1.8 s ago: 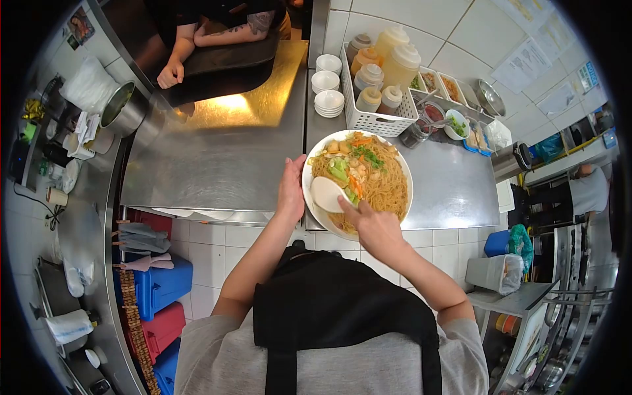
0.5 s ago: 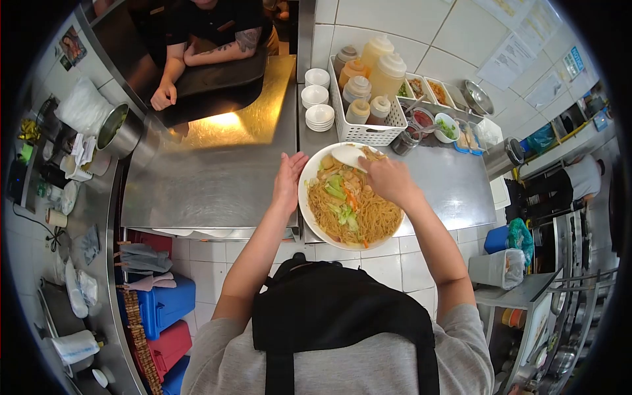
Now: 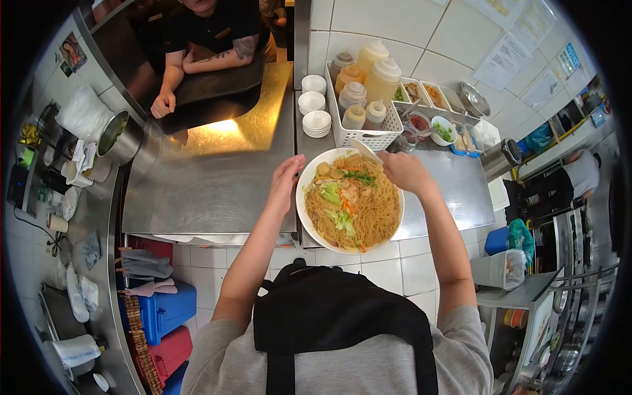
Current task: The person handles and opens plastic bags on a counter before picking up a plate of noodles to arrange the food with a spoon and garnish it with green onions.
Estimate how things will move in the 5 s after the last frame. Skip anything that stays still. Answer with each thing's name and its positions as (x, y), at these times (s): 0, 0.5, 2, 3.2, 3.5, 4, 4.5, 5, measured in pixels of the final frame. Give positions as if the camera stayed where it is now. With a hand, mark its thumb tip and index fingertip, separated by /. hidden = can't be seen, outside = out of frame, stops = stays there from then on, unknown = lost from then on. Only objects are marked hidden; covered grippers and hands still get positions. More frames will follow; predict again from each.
white plastic rice spoon: (366, 151) (346, 157) (352, 157) (390, 174) (395, 176) (388, 170) (338, 172) (396, 180)
left hand: (295, 157)/(302, 154) (289, 165)/(296, 162) (298, 172)/(302, 167) (296, 189)/(298, 182) (297, 193)/(299, 185) (289, 193)/(291, 185) (288, 192)/(289, 184) (306, 212)/(309, 208)
right hand: (388, 163)/(380, 158) (377, 150)/(366, 146) (386, 170)/(368, 154) (410, 189)/(399, 176) (414, 198)/(405, 180) (411, 195)/(402, 177) (375, 180)/(364, 166) (417, 205)/(406, 189)

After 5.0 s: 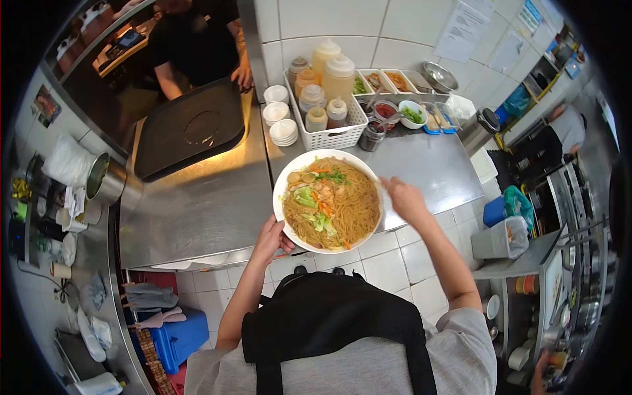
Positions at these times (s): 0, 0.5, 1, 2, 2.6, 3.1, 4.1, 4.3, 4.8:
white plate of noodles: (328, 200) (341, 196) (341, 197) (340, 197) (338, 198) (332, 205) stops
white plastic rice spoon: (367, 172) (389, 189) (380, 202) (380, 195) (378, 210) (357, 186) (370, 162) (366, 163) (363, 160)
left hand: (284, 220)/(288, 216) (322, 236)/(323, 230) (326, 238)/(327, 232) (324, 237)/(326, 232) (313, 235)/(316, 228) (292, 228)/(291, 217) (284, 229)/(273, 215) (285, 232)/(270, 219) (281, 233)/(277, 227)
right hand: (394, 193)/(380, 179) (403, 221)/(400, 200) (386, 239)/(391, 215) (396, 225)/(395, 204) (377, 247)/(385, 224) (372, 209)/(370, 197) (395, 186)/(391, 178) (395, 182)/(389, 175) (395, 180)/(385, 174)

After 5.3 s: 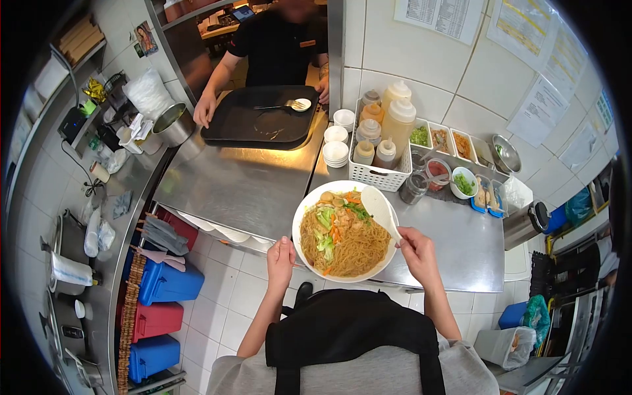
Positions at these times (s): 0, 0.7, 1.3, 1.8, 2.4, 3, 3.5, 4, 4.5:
white plastic rice spoon: (379, 208) (368, 203) (380, 211) (323, 213) (248, 264) (248, 247) (256, 243) (268, 234) (250, 240)
left hand: (284, 234)/(291, 250) (305, 244)/(307, 257) (362, 260)/(367, 262) (324, 256)/(333, 260) (270, 294)/(281, 297) (258, 283)/(269, 288) (265, 280)/(275, 286) (281, 268)/(291, 272) (269, 271)/(279, 274)
right hand: (403, 238)/(397, 229) (393, 234)/(386, 224) (384, 251)/(382, 239) (434, 147)/(433, 142) (408, 126)/(407, 121) (383, 181)/(378, 176) (358, 218)/(355, 212) (370, 223)/(364, 220) (432, 141)/(426, 134)

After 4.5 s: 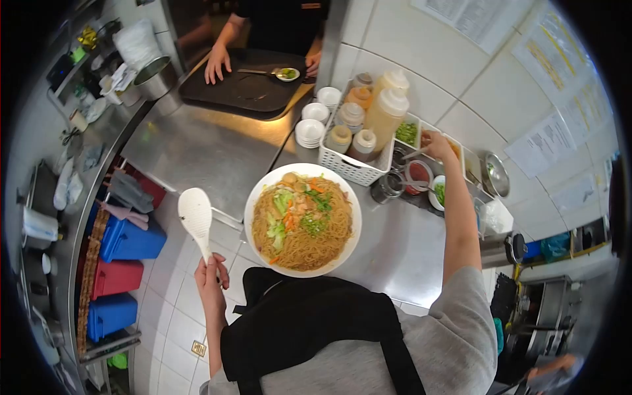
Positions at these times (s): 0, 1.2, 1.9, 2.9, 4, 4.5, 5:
white plastic rice spoon: (196, 216) (185, 230) (125, 254) (46, 329) hidden hidden hidden
grey wiping cloth: (91, 156) (91, 156) (91, 156) (91, 156) (107, 148) (98, 173) (155, 260)
left hand: (211, 253)/(222, 257) (194, 268)/(206, 273) (134, 286)/(143, 289) unknown
right hand: (421, 142)/(416, 133) (382, 182)/(375, 173) (310, 231)/(314, 219) (341, 288)/(346, 288) (179, 311)/(205, 299) (151, 233)/(170, 217) (159, 271)/(168, 265)

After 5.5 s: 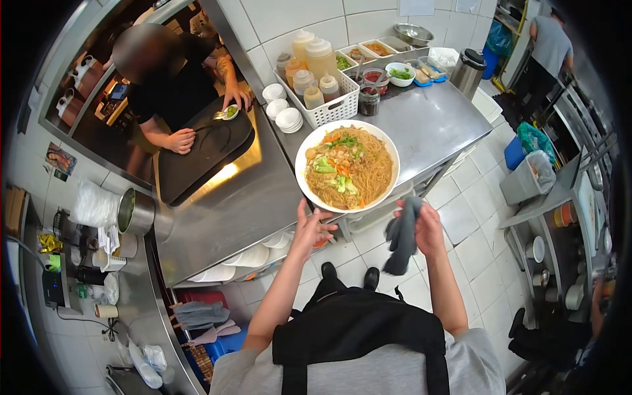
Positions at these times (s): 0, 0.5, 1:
white plate of noodles: (347, 166) (334, 181) (282, 199)
grey wiping cloth: (403, 235) (383, 233) (327, 212)
left hand: (318, 207)/(309, 199) (305, 215)/(290, 201) (239, 231)/(233, 224)
right hand: (417, 209)/(406, 206) (384, 210)/(378, 201) (332, 215)/(323, 209)

